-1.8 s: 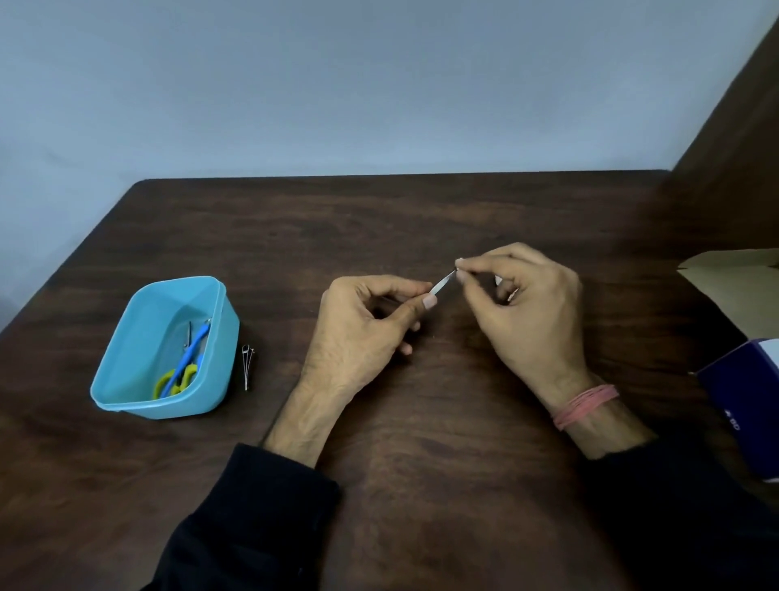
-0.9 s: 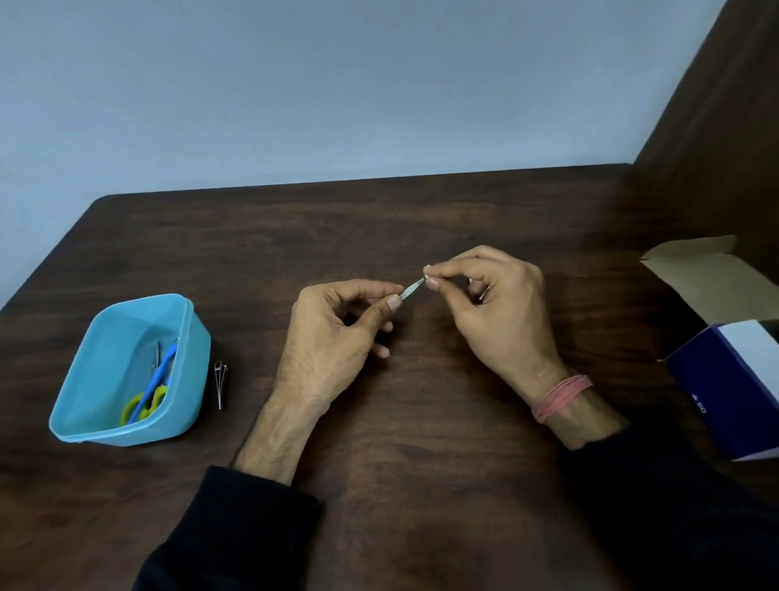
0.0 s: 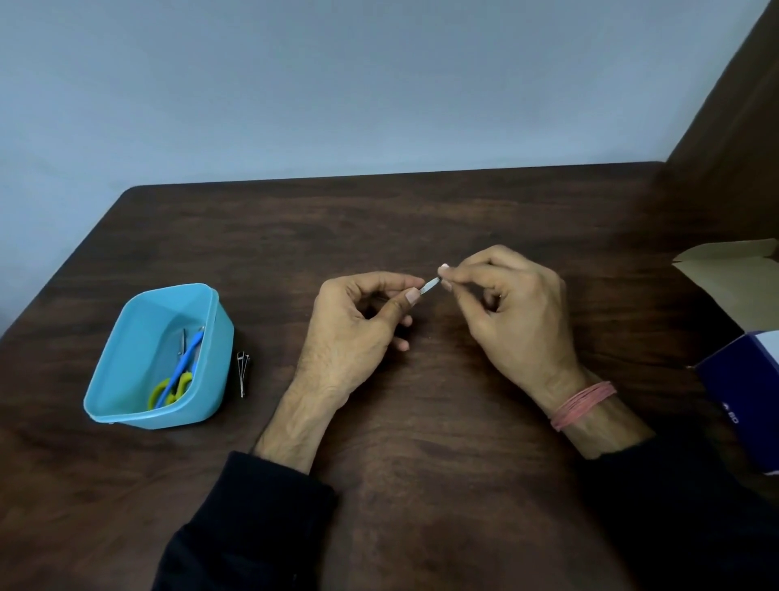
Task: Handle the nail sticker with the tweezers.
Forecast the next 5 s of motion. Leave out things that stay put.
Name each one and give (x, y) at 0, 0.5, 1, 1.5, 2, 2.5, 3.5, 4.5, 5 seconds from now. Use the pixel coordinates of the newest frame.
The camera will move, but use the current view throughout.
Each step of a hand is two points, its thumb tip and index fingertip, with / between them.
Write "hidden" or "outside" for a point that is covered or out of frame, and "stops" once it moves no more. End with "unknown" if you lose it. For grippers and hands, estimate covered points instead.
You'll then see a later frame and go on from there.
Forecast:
small white wipe-like nail sticker: (443, 271) (440, 270) (444, 270) (437, 273) (446, 266) (441, 268) (434, 274) stops
left hand: (410, 295)/(417, 287) (409, 293)/(418, 286) (411, 295)/(418, 287) (411, 295)/(418, 286) (410, 294)/(419, 284) (410, 295)/(419, 286) (409, 299)/(426, 282) (414, 298)/(404, 259) (415, 300)/(407, 262)
right hand: (454, 278)/(448, 274) (450, 278)/(446, 277) (452, 279)/(448, 277) (448, 281)/(445, 280) (456, 276)/(448, 270) (455, 278)/(450, 272) (449, 284)/(444, 275) (447, 287)/(438, 279) (445, 289)/(436, 284)

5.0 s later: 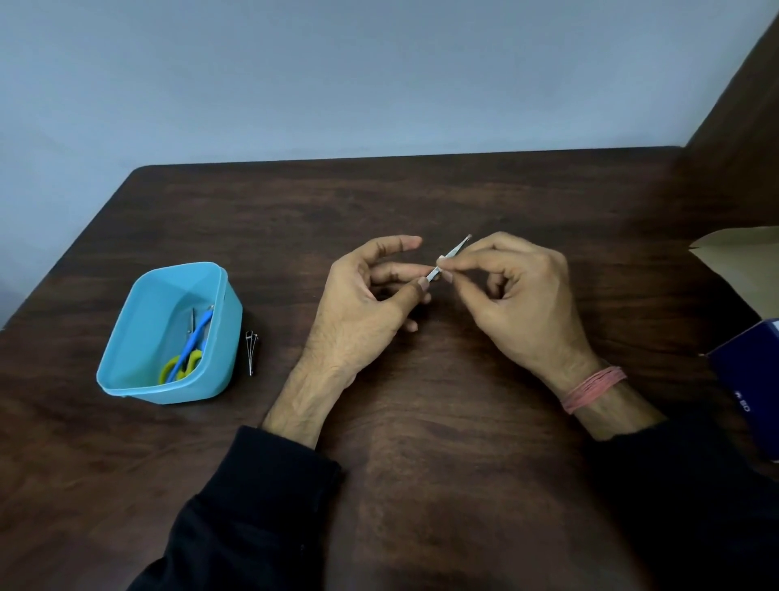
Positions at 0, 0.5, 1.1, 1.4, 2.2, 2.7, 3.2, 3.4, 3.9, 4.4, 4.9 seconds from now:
small white wipe-like nail sticker: (441, 261) (436, 266) (444, 258) (438, 265) (432, 270) (440, 263) (439, 263) (448, 255) (447, 256) (451, 252) (463, 255)
left hand: (424, 283)/(417, 244) (423, 273)/(412, 248) (423, 279)/(413, 251) (424, 282)/(416, 252) (426, 280)/(418, 254) (425, 289)/(424, 265) (416, 294)/(433, 266) stops
right hand: (455, 272)/(446, 267) (451, 273)/(444, 268) (455, 270)/(450, 262) (451, 276)/(444, 271) (448, 280)/(441, 274) (454, 272)/(448, 266) (450, 275)/(446, 269) (457, 265)/(454, 259) (457, 269)/(455, 261) (463, 262)/(461, 256) (468, 265)/(461, 248)

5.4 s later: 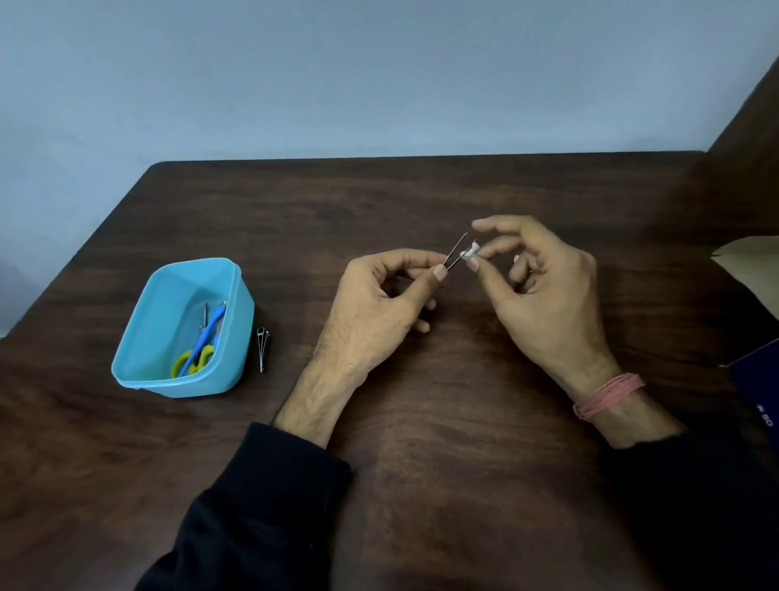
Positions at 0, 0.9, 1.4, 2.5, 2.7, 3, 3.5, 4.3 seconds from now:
small white wipe-like nail sticker: (470, 251) (473, 245) (468, 263) (453, 275) (452, 276) (472, 255) (456, 271) (452, 261)
right hand: (477, 262)/(480, 236) (484, 257)/(481, 244) (480, 267)/(473, 259) (469, 280)/(458, 270) (468, 279)/(459, 272) (481, 265)/(477, 256) (469, 276)/(462, 267) (470, 267)/(461, 258)

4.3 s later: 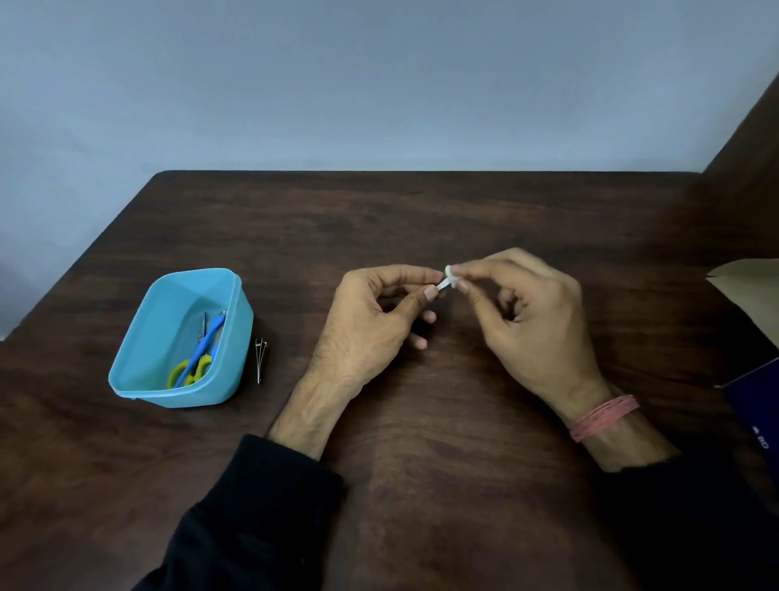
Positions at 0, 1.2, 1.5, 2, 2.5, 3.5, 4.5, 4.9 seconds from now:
metal tweezers: (443, 284) (448, 287) (446, 289) (449, 285) (456, 279) (447, 289) (452, 300) (440, 274)
small white wipe-like nail sticker: (452, 277) (460, 276) (466, 276) (442, 288) (437, 292) (461, 281) (454, 282) (482, 261)
left hand: (426, 291)/(437, 279) (433, 294)/(428, 261) (424, 300)/(433, 270) (421, 304)/(432, 268) (429, 298)/(433, 259) (421, 305)/(435, 273) (446, 319)/(456, 304) (421, 290)/(434, 277)
right hand: (469, 283)/(460, 274) (475, 284)/(472, 274) (474, 284)/(470, 276) (462, 296)/(453, 287) (462, 298)/(447, 292) (476, 285)/(471, 279) (468, 286)/(463, 277) (494, 266)/(489, 257)

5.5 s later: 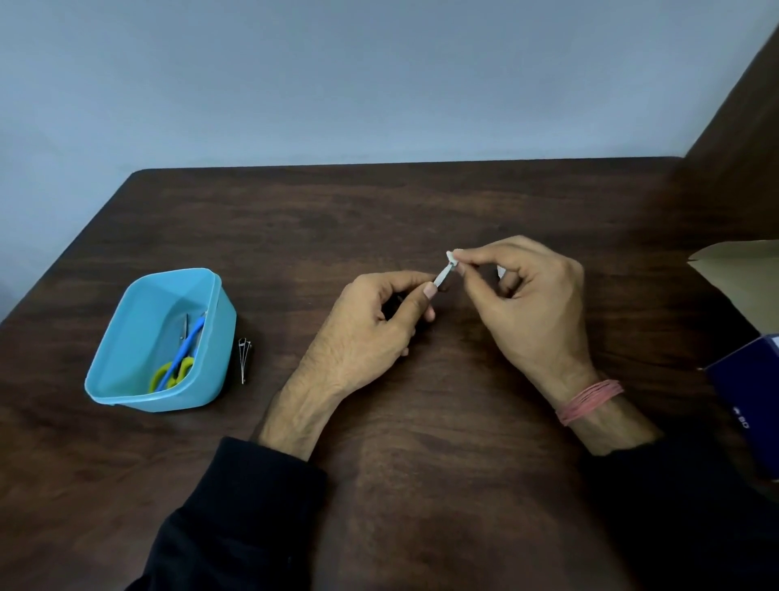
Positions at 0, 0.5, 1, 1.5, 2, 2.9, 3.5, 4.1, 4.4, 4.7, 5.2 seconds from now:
metal tweezers: (441, 278) (438, 278) (443, 266) (428, 271) (415, 278) (440, 289) (440, 285) (440, 286) (435, 293) stops
small white wipe-like nail sticker: (452, 260) (440, 269) (432, 280) (432, 279) (420, 291) (437, 278) (443, 268) (447, 267) (438, 277) (437, 279) (446, 275)
left hand: (425, 286)/(444, 287) (433, 309)/(438, 284) (426, 299)/(434, 286) (411, 268)/(416, 278) (413, 262)/(393, 261) (439, 301)/(436, 270) (434, 298)/(444, 277) (434, 300)/(442, 282) (430, 300)/(440, 283) (433, 303)/(439, 284) (439, 305)/(434, 279)
right hand: (466, 266)/(460, 257) (457, 275)/(450, 267) (452, 286)/(443, 278) (449, 285)/(441, 274) (440, 297)/(432, 289) (447, 280)/(447, 273) (456, 276)/(456, 270) (461, 274)/(460, 273) (452, 280)/(454, 280) (449, 285)/(451, 279) (456, 280)/(454, 274)

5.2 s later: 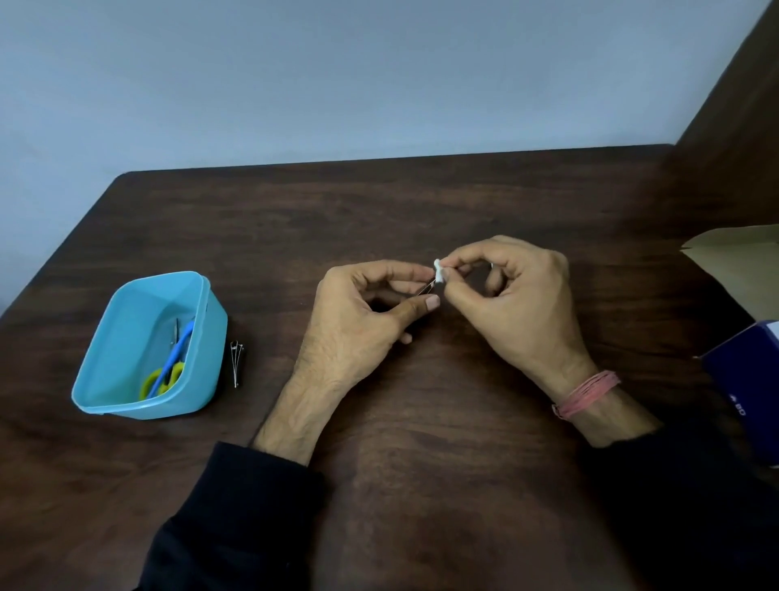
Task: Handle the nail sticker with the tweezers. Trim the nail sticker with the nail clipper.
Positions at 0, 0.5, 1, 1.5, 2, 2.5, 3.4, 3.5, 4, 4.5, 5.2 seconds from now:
metal tweezers: (425, 289) (415, 284) (398, 263) (377, 255) (84, 303) (105, 346) (143, 362) stops
small white wipe-like nail sticker: (438, 271) (437, 277) (445, 278) (425, 292) (414, 314) (400, 328) (399, 329) (399, 330) (396, 329) (395, 333) (431, 276)
metal nail clipper: (235, 362) (235, 362) (235, 362) (235, 362) (235, 362) (235, 362) (235, 362) (235, 362) (235, 362) (235, 362) (403, 307)
left hand: (432, 301)/(427, 274) (423, 289)/(407, 266) (405, 261)/(378, 243) (389, 257)/(367, 246) (59, 312)/(58, 286) (105, 359)/(115, 342) (141, 350)/(151, 308) (147, 333)/(137, 300) (260, 400)/(229, 388) (266, 365)/(227, 360) (393, 311)/(385, 314)
right hand: (448, 275)/(446, 269) (450, 276)/(448, 273) (455, 280)/(455, 279) (435, 298)/(433, 294) (428, 317)/(424, 317) (417, 331)/(409, 331) (414, 331)/(409, 331) (414, 331)/(409, 331) (408, 331)/(404, 331) (409, 335)/(405, 334) (442, 281)/(442, 281)

